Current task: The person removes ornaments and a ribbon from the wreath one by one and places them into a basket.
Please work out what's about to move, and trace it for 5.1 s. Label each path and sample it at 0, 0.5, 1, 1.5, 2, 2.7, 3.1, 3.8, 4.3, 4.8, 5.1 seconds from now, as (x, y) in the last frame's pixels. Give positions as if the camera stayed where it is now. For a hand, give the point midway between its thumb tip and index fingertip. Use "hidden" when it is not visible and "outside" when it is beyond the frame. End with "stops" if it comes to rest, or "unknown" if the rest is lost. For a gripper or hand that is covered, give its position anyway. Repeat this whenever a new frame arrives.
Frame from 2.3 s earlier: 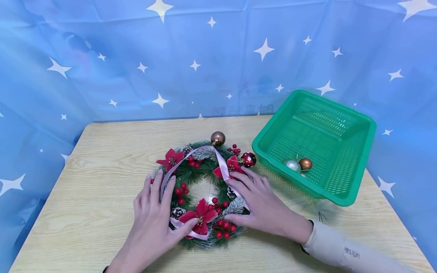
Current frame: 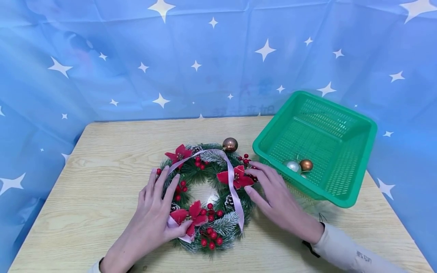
red ball ornament with white dots: (254, 175) (255, 176) (257, 177) (259, 175) (264, 168) (283, 159) (298, 152) (306, 159) (309, 165) (307, 165) (305, 167)
right hand: (251, 179) (253, 175) (256, 176) (258, 175) (264, 168) (281, 158) (296, 152) (305, 160) (307, 167) (307, 166) (305, 169)

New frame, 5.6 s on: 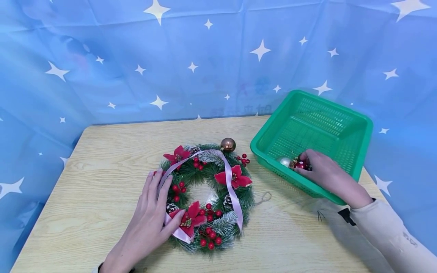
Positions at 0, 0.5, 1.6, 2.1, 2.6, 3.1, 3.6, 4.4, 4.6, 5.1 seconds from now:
shiny bronze ball ornament: (228, 146) (228, 146) (231, 147) (233, 148) (233, 149) (237, 154) (239, 156) (245, 162) (245, 162) (248, 170)
pale pink satin ribbon: (223, 156) (223, 156) (225, 158) (226, 159) (226, 160) (228, 162) (229, 164) (232, 167) (232, 167) (234, 171)
left hand: (182, 193) (184, 194) (185, 195) (185, 194) (182, 194) (188, 197) (189, 199) (187, 194) (187, 195) (192, 201)
right hand: (303, 166) (305, 162) (272, 171) (243, 195) (238, 196) (233, 201) (236, 199) (233, 200) (233, 200) (230, 204)

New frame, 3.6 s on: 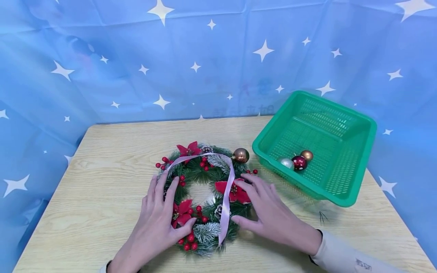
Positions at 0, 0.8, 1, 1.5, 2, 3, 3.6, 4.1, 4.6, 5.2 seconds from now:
shiny bronze ball ornament: (241, 156) (247, 162) (247, 162) (250, 170) (252, 173) (252, 176) (250, 177) (259, 161) (289, 147) (307, 155)
pale pink satin ribbon: (231, 164) (233, 167) (233, 167) (236, 171) (237, 172) stops
right hand: (238, 199) (235, 200) (235, 199) (232, 204) (232, 206) (253, 177) (253, 176) (264, 160) (295, 148) (311, 154)

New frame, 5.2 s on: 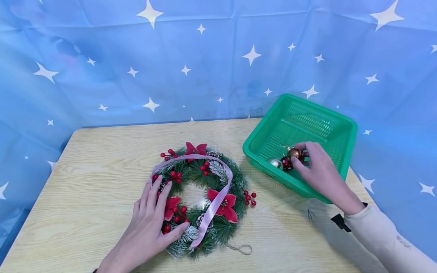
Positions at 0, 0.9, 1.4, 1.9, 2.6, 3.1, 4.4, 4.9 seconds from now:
shiny bronze ball ornament: (296, 155) (297, 169) stops
pale pink satin ribbon: (230, 177) (230, 177) (230, 177) (230, 177) (234, 177) (234, 179) (234, 185) (236, 186)
right hand: (299, 153) (299, 170) (298, 173) (298, 168) (277, 169) (242, 187) (240, 197) (241, 189)

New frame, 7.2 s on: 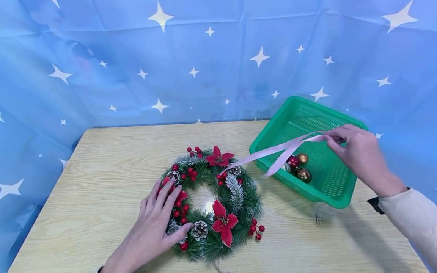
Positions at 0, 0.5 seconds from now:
pale pink satin ribbon: (311, 138) (321, 137)
right hand: (331, 140) (347, 137)

